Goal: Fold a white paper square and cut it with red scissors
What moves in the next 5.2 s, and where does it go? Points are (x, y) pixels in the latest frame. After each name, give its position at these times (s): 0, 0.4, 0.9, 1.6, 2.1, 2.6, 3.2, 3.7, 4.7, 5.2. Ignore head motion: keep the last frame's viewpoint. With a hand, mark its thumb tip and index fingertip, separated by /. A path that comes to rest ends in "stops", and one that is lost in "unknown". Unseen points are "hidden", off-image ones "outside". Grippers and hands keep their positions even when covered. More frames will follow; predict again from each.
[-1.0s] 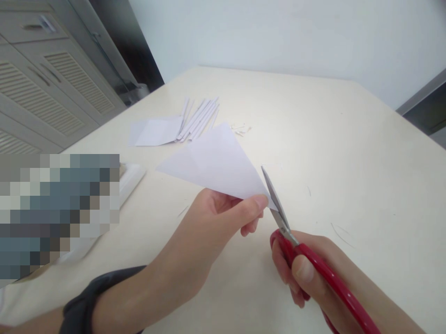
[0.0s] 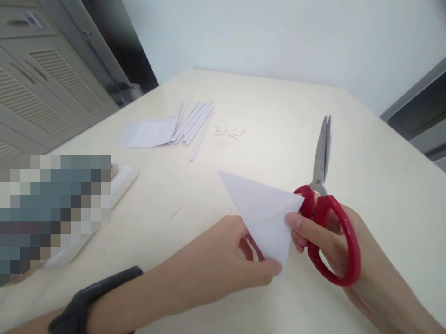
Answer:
white paper square: (268, 213) (267, 233) (266, 208) (300, 184) (297, 191) (286, 202) (264, 169) (205, 150) (207, 163) (208, 165)
red scissors: (318, 200) (315, 200) (348, 194) (371, 179) (373, 185) (353, 191) (378, 170) (309, 230) (286, 244) (285, 244)
left hand: (282, 261)/(289, 251) (271, 204)/(269, 215) (267, 211)/(285, 215) (273, 217)/(274, 179) (280, 248)/(274, 249) (280, 265)/(283, 265) (272, 217)/(272, 217) (259, 190)/(259, 194) (259, 199)/(253, 199) (259, 199)/(250, 200)
right hand: (279, 218)/(295, 228) (280, 217)/(292, 229) (302, 200)/(309, 215) (319, 187)/(329, 189) (316, 193)/(329, 195) (301, 202)/(312, 204) (351, 178)/(330, 201) (319, 238)/(296, 270) (280, 268)/(275, 288) (282, 250)/(293, 291)

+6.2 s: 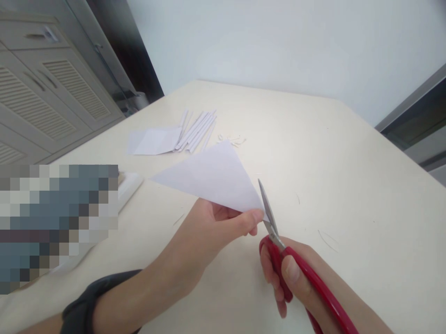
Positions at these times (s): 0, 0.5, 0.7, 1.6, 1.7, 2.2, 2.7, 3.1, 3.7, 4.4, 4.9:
white paper square: (215, 179) (217, 181) (217, 180) (226, 184) stops
left hand: (262, 211)/(255, 212) (262, 213)/(253, 213) (262, 209)/(256, 216) (261, 209)/(255, 229) (261, 207)/(254, 228) (262, 210)/(253, 232) (262, 211)/(252, 233) (265, 212)/(255, 234) (263, 211)/(258, 229) stops
right hand: (275, 252)/(287, 292) (272, 260)/(285, 299) (271, 255)/(280, 294) (269, 244)/(279, 285) (268, 246)/(280, 285) (261, 256)/(284, 284) (258, 256)/(292, 280) (267, 253)/(289, 294) (264, 263)/(283, 296) (268, 252)/(276, 293) (262, 252)/(281, 297)

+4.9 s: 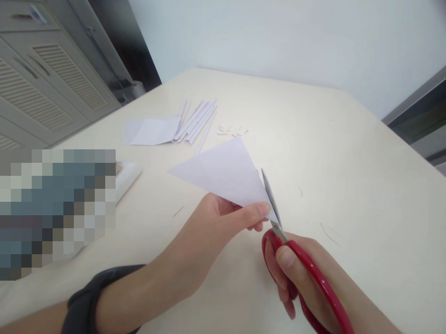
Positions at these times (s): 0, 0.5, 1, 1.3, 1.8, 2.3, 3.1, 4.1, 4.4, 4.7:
white paper square: (227, 175) (255, 193) (257, 190) (274, 195) (274, 192) (275, 198) (299, 204) (273, 205) (275, 207) (277, 214)
red scissors: (286, 245) (313, 186) (302, 188) (305, 197) (307, 196) stops
left hand: (268, 203)/(259, 219) (289, 239)/(287, 239) (286, 226)/(289, 237) (288, 230)/(283, 251) (280, 230)/(279, 206) (269, 221)/(270, 196) (285, 199)/(290, 223) (268, 196)/(272, 192) (267, 194)/(276, 190) (272, 199)/(278, 197)
right hand: (265, 243)/(282, 287) (301, 196)/(309, 210) (313, 200)/(302, 193) (316, 190)/(298, 196) (301, 196)/(296, 207) (302, 192)/(308, 220) (313, 199)/(284, 221) (287, 214)/(277, 194) (293, 210)/(282, 193) (295, 210)/(291, 213)

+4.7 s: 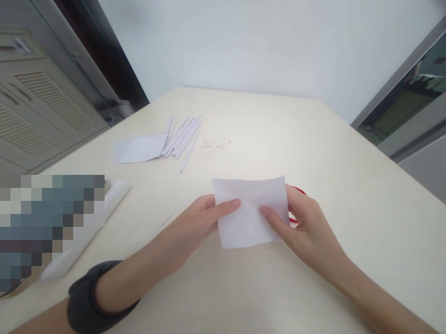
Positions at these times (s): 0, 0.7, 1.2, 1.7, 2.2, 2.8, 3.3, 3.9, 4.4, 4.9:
white paper square: (251, 212) (245, 211) (242, 201) (242, 206) (254, 249) (262, 218) (272, 220) (276, 222) (274, 223) (278, 221)
left hand: (245, 200)/(254, 198) (257, 213)/(267, 213) (249, 215)/(259, 203) (247, 208)/(252, 200) (258, 228)/(261, 250) (249, 228)/(247, 234) (248, 227)/(250, 234) (249, 226)/(246, 236) (249, 229)/(242, 240) (250, 222)/(246, 230)
right hand: (265, 208)/(262, 210) (277, 210)/(247, 200) (281, 207)/(246, 191) (249, 236)/(245, 190) (248, 236)/(255, 223) (257, 217)/(256, 218) (255, 220)/(258, 219) (256, 219)/(261, 226) (253, 225)/(260, 224) (254, 222)/(262, 226)

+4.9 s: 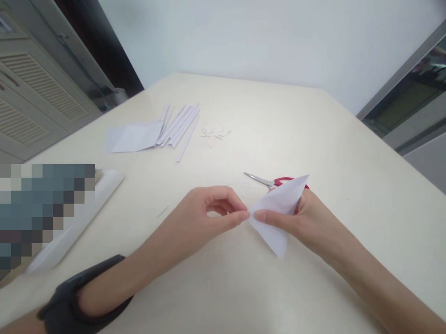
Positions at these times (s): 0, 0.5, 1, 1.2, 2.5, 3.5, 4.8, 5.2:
white paper square: (278, 214) (270, 199) (266, 198) (267, 197) (262, 196) (272, 205) (276, 184) (261, 187)
left hand: (249, 215)/(245, 223) (244, 203)/(231, 217) (248, 207)/(234, 222) (250, 211)/(236, 226) (246, 209)/(235, 218) (251, 208)/(242, 219) (240, 185)/(234, 191) (238, 183)/(235, 188)
right hand: (253, 215)/(262, 219) (255, 210)/(255, 201) (260, 201)/(252, 194) (261, 200)/(254, 196) (263, 196)/(263, 206) (264, 189)/(267, 196) (304, 158)/(279, 189) (277, 195)/(269, 201)

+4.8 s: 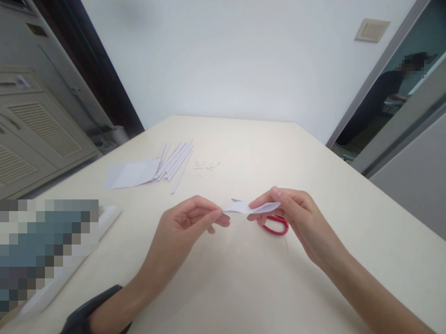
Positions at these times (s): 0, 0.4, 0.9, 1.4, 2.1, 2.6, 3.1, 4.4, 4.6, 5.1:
white paper square: (251, 208) (244, 211) (245, 215) (251, 228) (257, 240) (258, 241) (259, 239) (251, 225) (249, 225) (253, 235)
left hand: (225, 212)/(220, 217) (225, 210)/(223, 214) (227, 217)/(225, 213) (232, 228)/(232, 230) (242, 249)/(240, 253) (241, 244)/(239, 251) (239, 245)/(236, 252) (232, 225)/(229, 235) (231, 224)/(228, 237) (235, 229)/(234, 242)
right hand: (265, 188)/(251, 212) (257, 217)/(251, 223) (263, 226)/(253, 231) (262, 229)/(261, 210) (256, 230)/(259, 238) (258, 230)/(261, 238) (259, 228)/(269, 239) (256, 231)/(268, 242) (256, 231)/(270, 241) (257, 225)/(259, 231)

